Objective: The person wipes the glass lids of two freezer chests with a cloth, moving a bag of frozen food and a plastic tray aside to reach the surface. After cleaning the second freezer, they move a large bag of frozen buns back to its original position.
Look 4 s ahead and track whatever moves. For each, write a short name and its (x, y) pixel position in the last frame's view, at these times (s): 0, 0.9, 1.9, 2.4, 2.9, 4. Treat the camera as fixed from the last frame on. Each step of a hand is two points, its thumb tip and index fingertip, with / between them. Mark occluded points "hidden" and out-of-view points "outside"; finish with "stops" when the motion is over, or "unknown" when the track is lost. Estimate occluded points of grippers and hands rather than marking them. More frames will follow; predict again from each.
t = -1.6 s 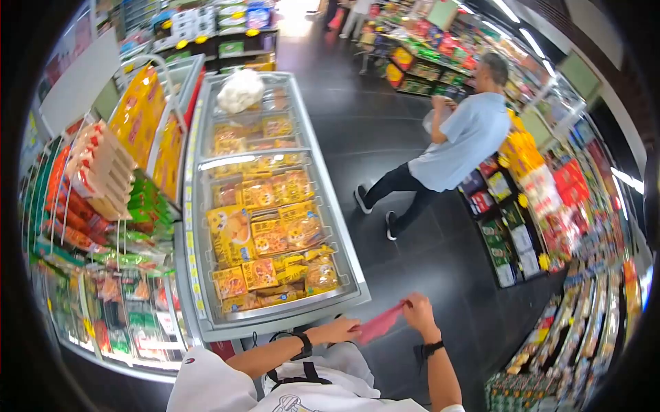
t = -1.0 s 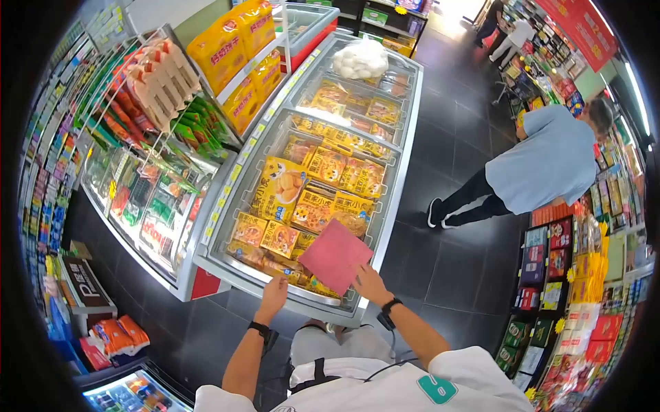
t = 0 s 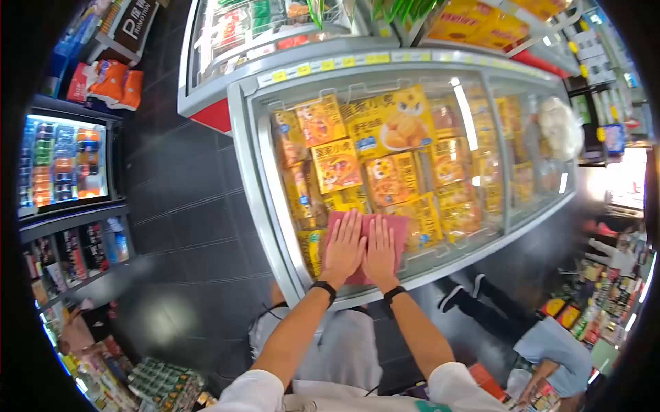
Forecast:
pink cleaning cloth: (364, 247) (320, 185) (327, 130) (306, 112) (299, 111) (478, 104)
left hand: (364, 239)/(358, 213) (310, 184)/(289, 171) (326, 122)/(318, 101) (302, 103)/(293, 86) (288, 105)/(276, 91) (480, 97)/(479, 81)
right hand: (364, 239)/(374, 216) (315, 184)/(311, 158) (321, 127)/(323, 98) (300, 110)/(298, 84) (288, 108)/(279, 91) (477, 98)/(483, 85)

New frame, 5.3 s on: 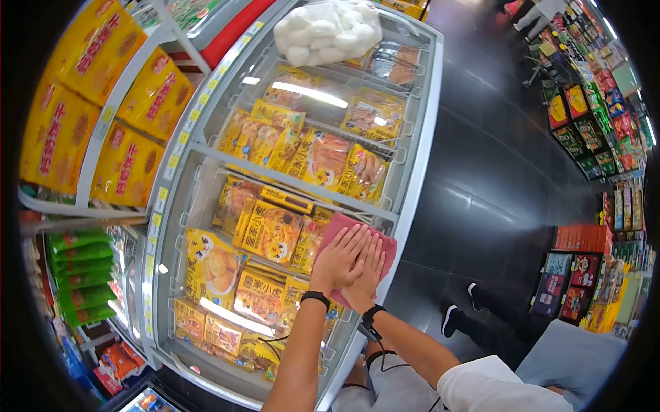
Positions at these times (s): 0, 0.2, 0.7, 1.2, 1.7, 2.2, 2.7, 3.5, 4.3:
pink cleaning cloth: (355, 257) (342, 291) (298, 369) (289, 388) (246, 373) (281, 294) (294, 260) (225, 318) (211, 366)
left hand: (362, 261)/(367, 231) (346, 295)/(350, 266) (297, 373)/(283, 357) (291, 395)/(274, 386) (244, 378)/(227, 371) (288, 296)/(264, 282) (300, 261)/(275, 243) (223, 320)/(205, 306) (211, 371)/(197, 365)
right hand: (343, 261)/(368, 236) (330, 293)/(353, 269) (296, 370)/(293, 351) (296, 388)/(279, 377) (251, 376)/(231, 366) (284, 298)/(266, 278) (296, 261)/(281, 238) (226, 318)/(207, 299) (215, 367)/(196, 358)

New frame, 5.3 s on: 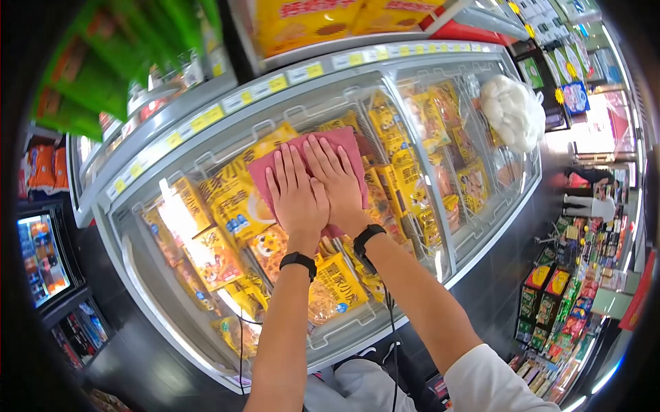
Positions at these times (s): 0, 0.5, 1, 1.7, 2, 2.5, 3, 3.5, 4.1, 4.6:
pink cleaning cloth: (310, 178) (415, 176) (442, 247) (439, 248) (439, 251) (446, 248) (480, 219) (471, 216) (456, 149) (441, 108)
left hand: (314, 180)/(292, 147) (417, 177)/(409, 145) (445, 251)/(444, 224) (442, 254)/(436, 230) (442, 255)/(430, 234) (450, 252)/(430, 236) (485, 221)/(470, 212) (470, 220)/(451, 218) (453, 153)/(433, 139) (437, 110)/(418, 94)
right hand: (308, 183)/(308, 144) (412, 178)/(422, 149) (440, 248)/(453, 224) (434, 254)/(440, 230) (438, 257)/(438, 233) (446, 258)/(442, 233) (482, 228)/(474, 212) (470, 224)/(459, 215) (455, 156)/(442, 136) (440, 116)/(428, 92)

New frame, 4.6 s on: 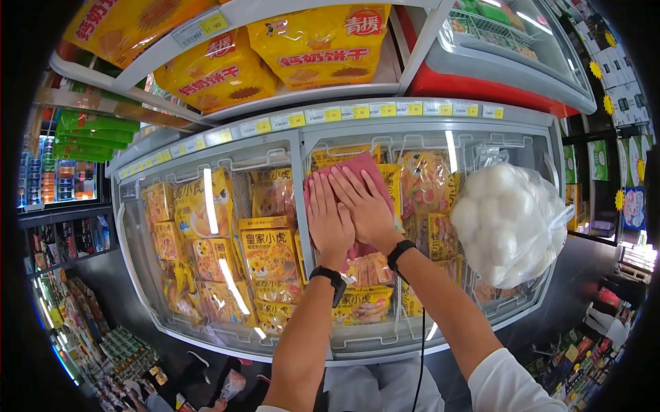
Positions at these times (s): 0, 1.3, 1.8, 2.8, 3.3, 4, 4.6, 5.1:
pink cleaning cloth: (349, 201) (345, 169) (353, 248) (365, 330) (439, 320) (512, 302) (516, 297) (515, 297)
left hand: (341, 203)/(323, 176) (340, 162)/(325, 133) (347, 247)/(336, 219) (365, 334)/(349, 313) (440, 323)/(439, 301) (515, 304)/(528, 290) (519, 298)/(530, 285) (516, 303)/(525, 293)
right hand: (340, 211)/(332, 177) (339, 169)/(334, 138) (345, 252)/(345, 222) (360, 336)/(358, 318) (436, 325)/(442, 307) (506, 301)/(524, 295) (514, 295)/(529, 290) (509, 296)/(524, 290)

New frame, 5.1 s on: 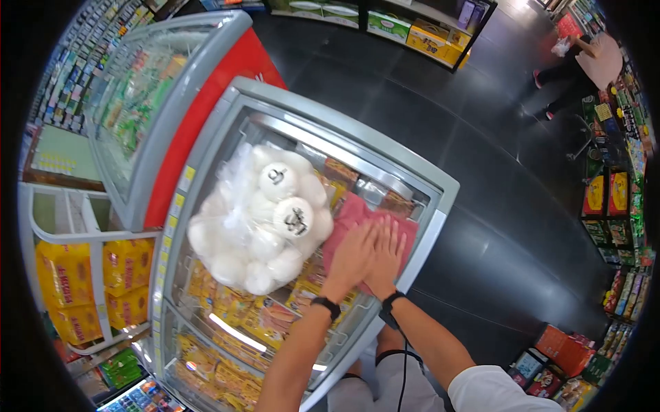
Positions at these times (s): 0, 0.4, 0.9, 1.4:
pink cleaning cloth: (369, 242) (353, 283) stops
left hand: (373, 248)/(376, 225) (270, 258)/(258, 239) (246, 224)/(234, 211) (226, 225)/(221, 219)
right hand: (367, 245)/(379, 220) (350, 287)/(370, 270) stops

